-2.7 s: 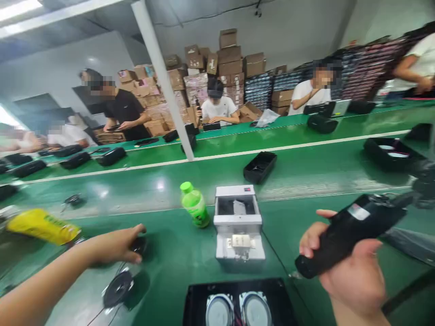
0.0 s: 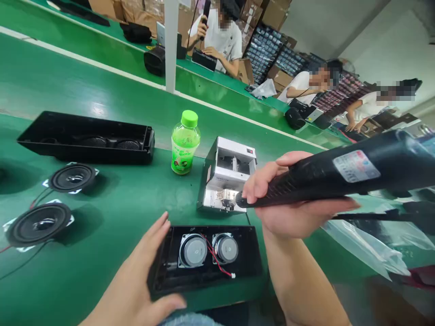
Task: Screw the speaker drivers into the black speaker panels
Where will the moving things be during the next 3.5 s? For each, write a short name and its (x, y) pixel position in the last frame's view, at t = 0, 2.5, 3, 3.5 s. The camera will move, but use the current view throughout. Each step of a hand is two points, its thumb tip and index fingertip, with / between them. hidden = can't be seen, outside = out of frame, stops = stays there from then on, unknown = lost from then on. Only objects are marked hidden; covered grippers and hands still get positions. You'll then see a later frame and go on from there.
black electric screwdriver: (340, 172) outside (217, 316) outside
left hand: (176, 290)/(163, 222) (191, 301)/(178, 225) stops
right hand: (390, 195)/(283, 165) (201, 289)/(176, 325) (210, 283)/outside (174, 317)/outside

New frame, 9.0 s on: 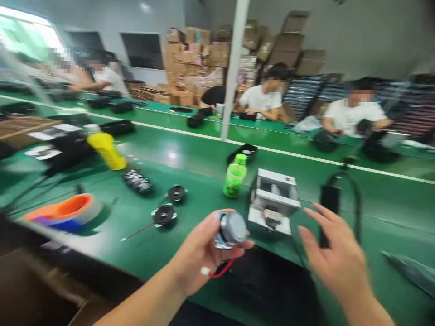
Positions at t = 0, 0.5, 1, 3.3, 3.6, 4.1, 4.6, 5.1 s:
round speaker driver with wire: (164, 216) (164, 216) (164, 216) (238, 280) (234, 280) (251, 258) (250, 261) (247, 263)
round speaker driver with wire: (230, 230) (287, 287) (292, 280) hidden (276, 280) stops
left hand: (221, 218)/(235, 215) (268, 267)/(279, 261) (236, 279)/(246, 232) (234, 265)/(241, 262) (239, 300)/(239, 256) (244, 261)/(258, 253) (243, 259)/(253, 260) (238, 267)/(252, 260)

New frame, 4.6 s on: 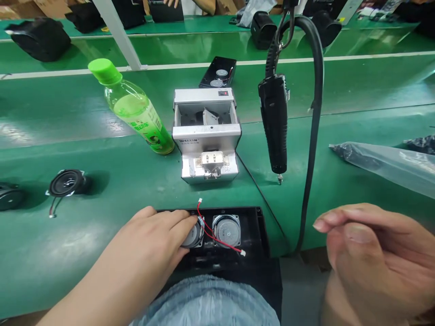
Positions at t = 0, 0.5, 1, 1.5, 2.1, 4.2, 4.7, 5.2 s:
black electric screwdriver: (275, 124) (275, 124) (269, 129) hidden hidden (147, 181) hidden hidden
black speaker panel: (214, 235) (214, 235) (209, 240) (176, 237) (180, 237) (174, 240) (175, 237) (179, 234)
left hand: (180, 236)/(196, 227) (183, 241)/(197, 226) (174, 272)/(181, 206) (158, 252)/(155, 215) (184, 236)/(188, 218) (194, 236)/(198, 220) (193, 235)/(199, 221) (197, 235)/(201, 218)
right hand: (337, 221)/(351, 217) (333, 198)/(343, 194) (270, 152)/(288, 118) unknown

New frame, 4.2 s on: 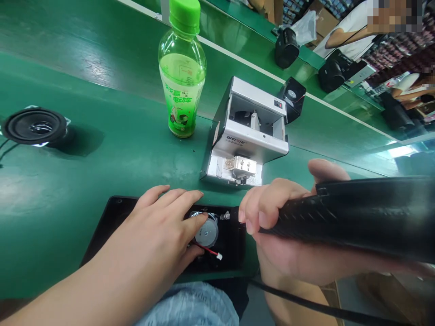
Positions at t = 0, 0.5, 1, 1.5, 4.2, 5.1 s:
black speaker panel: (170, 237) (172, 234) (176, 230) (178, 230) (175, 234) (191, 238)
left hand: (195, 238)/(206, 223) (194, 237)/(205, 223) (198, 237)/(206, 220) (199, 239)/(206, 219) (196, 239)/(206, 224) (211, 285)/(219, 261)

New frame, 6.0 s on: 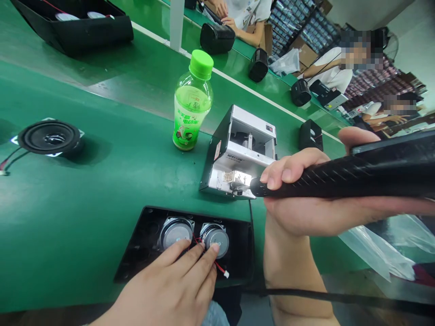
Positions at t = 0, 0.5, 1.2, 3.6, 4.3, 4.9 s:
black electric screwdriver: (357, 172) (367, 175) (373, 170) (324, 213) (379, 149) hidden
black speaker panel: (187, 247) (187, 247) (188, 247) (182, 245) (197, 246) (191, 251)
left hand: (208, 288)/(218, 269) (206, 286)/(216, 271) (212, 284)/(217, 266) (225, 280)/(229, 259) (185, 254)/(203, 254) (224, 249)/(227, 236)

